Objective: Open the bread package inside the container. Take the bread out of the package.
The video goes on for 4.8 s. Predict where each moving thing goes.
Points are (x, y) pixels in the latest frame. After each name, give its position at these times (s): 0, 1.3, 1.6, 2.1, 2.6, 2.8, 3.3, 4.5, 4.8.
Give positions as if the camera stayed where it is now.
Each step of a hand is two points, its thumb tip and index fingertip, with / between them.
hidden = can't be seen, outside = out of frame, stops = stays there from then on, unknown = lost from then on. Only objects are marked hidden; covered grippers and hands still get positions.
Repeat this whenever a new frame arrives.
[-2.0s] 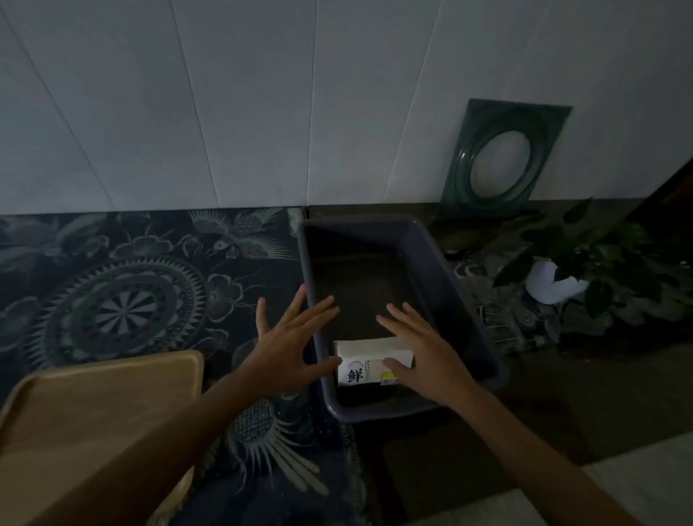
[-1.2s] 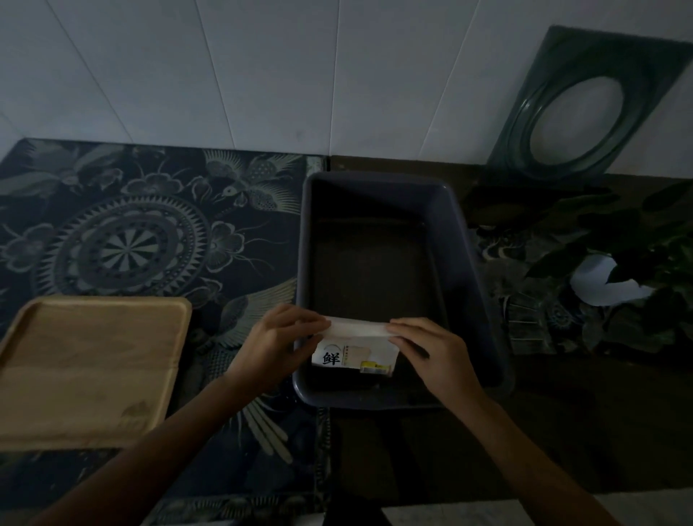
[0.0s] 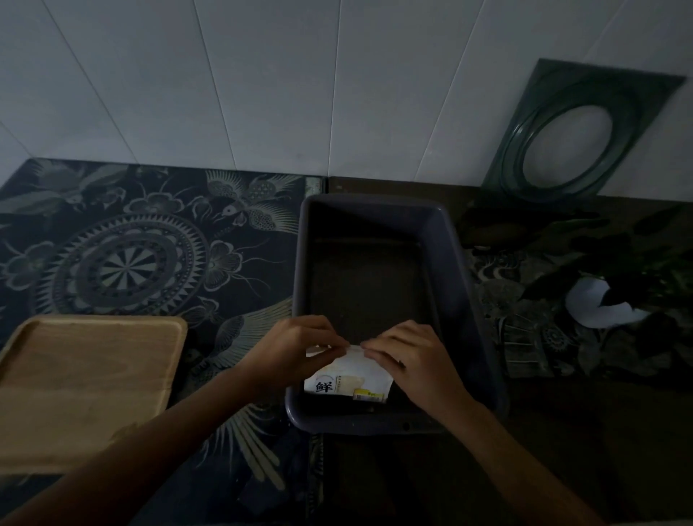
white paper bread bag: (349, 375) (344, 356) (347, 358) (345, 357) (350, 355) (349, 361) (347, 359) (345, 354) (354, 364)
square bread slice: hidden (353, 390) (353, 390) (353, 390) hidden hidden hidden (349, 366) (377, 340)
square bread slice: hidden hidden hidden hidden hidden hidden hidden (355, 346) (383, 310)
square bread slice: hidden hidden hidden hidden hidden hidden hidden (357, 334) (386, 296)
square bread slice: hidden hidden hidden hidden hidden hidden hidden (359, 321) (387, 282)
left hand: (343, 350)/(349, 345) (334, 300)/(337, 292) (338, 299)/(342, 292) (344, 306)/(348, 300) (345, 306)/(350, 300) (344, 305)/(349, 299) (345, 306)/(350, 295) (337, 302)/(339, 288) (339, 304)/(348, 286)
right hand: (370, 354)/(366, 344) (372, 420)/(372, 416) (377, 433)/(374, 427) (371, 355)/(357, 345) (329, 370)/(337, 331) (334, 376)/(338, 328) (333, 376)/(339, 328) (355, 364)/(356, 311) (389, 341)/(393, 289)

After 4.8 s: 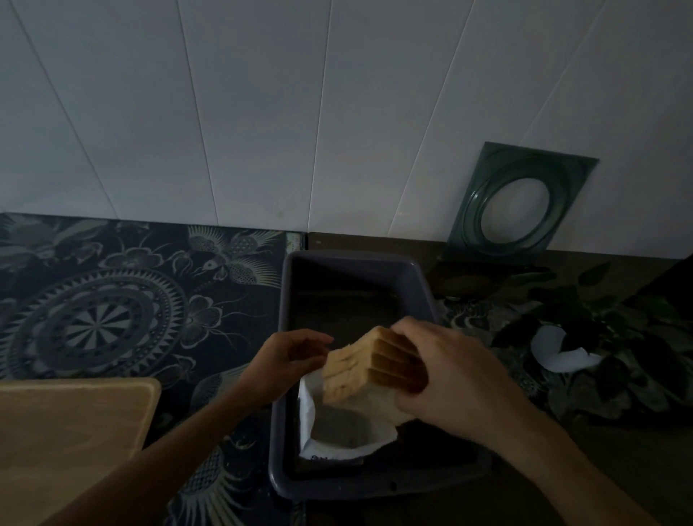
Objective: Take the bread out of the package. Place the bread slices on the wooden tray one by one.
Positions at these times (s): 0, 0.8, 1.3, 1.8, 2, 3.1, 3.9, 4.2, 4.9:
square bread slice: (368, 395) (407, 310) (240, 334) (31, 397) (8, 425) (44, 499) (44, 499) (44, 499) (53, 502)
square bread slice: (370, 365) (388, 263) (228, 276) hidden hidden hidden hidden hidden hidden
square bread slice: (372, 351) (379, 251) (238, 265) hidden hidden hidden hidden hidden hidden
square bread slice: (374, 338) (377, 243) (237, 260) hidden hidden hidden hidden hidden hidden
left hand: (325, 359)/(334, 340) (363, 339)/(365, 295) (212, 349)/(219, 302) (9, 404)/(60, 372) outside/(27, 408) outside outside outside (10, 509)/(30, 497)
right hand: (378, 396)/(379, 345) (422, 303)/(410, 253) (272, 326)/(278, 279) (79, 378)/(120, 337) (56, 403)/(100, 371) (52, 469)/(70, 453) (111, 395)/(92, 425) (142, 417)/(123, 437) (79, 493)/(77, 492)

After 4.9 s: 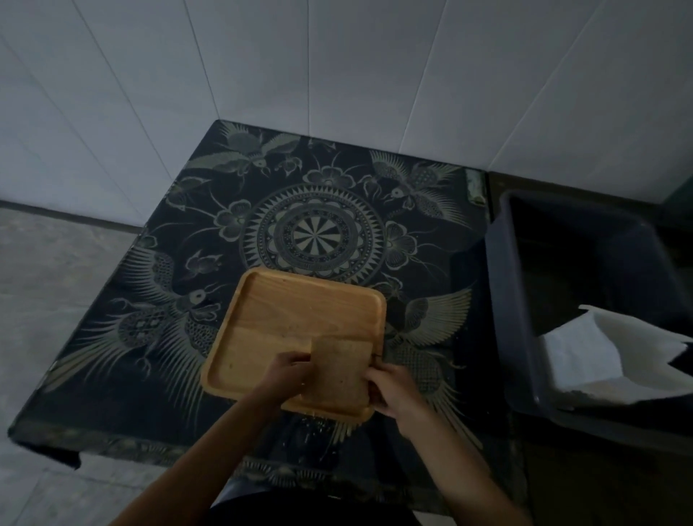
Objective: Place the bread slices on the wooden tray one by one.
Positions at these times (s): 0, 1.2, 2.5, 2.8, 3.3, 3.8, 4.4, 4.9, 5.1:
square bread slice: (340, 372) (275, 344) (250, 363) (246, 359) stops
square bread slice: hidden (327, 372) (327, 372) (327, 372) (327, 372) (338, 369) (337, 335) (283, 291) (271, 297)
left hand: (315, 369)/(317, 363) (247, 347)/(254, 332) (215, 348)/(210, 366) (231, 325)/(227, 340) (305, 340)/(305, 346) (316, 360)/(320, 348) (314, 325)/(315, 314) (261, 280)/(261, 273) (252, 284)/(251, 278)
right hand: (361, 371)/(356, 370) (288, 349)/(294, 346) (270, 359)/(279, 364) (287, 336)/(286, 346) (372, 335)/(363, 352) (362, 365)/(363, 383) (353, 335)/(353, 336) (300, 288)/(307, 290) (291, 293)/(298, 294)

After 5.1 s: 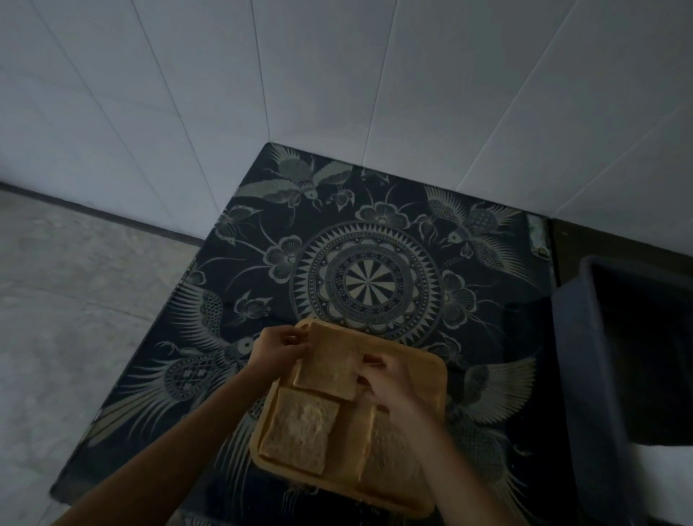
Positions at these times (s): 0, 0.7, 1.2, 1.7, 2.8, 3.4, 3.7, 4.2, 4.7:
square bread slice: (390, 458) (390, 458) (390, 458) (390, 458) (394, 461) (399, 444) (411, 413) (407, 386) (407, 389)
left hand: (310, 346)/(308, 337) (299, 344)/(303, 343) (301, 341)/(303, 342) (361, 392)/(361, 385) (372, 458)/(366, 443) (377, 450)/(373, 443) (388, 411)/(383, 402) (385, 386)/(396, 380) (372, 357)/(389, 379)
right hand: (351, 360)/(357, 359) (344, 366)/(346, 365) (354, 366)/(358, 363) (437, 403)/(436, 402) (414, 465)/(415, 457) (421, 450)/(422, 447) (432, 417)/(439, 413) (428, 393)/(429, 385) (441, 387)/(426, 403)

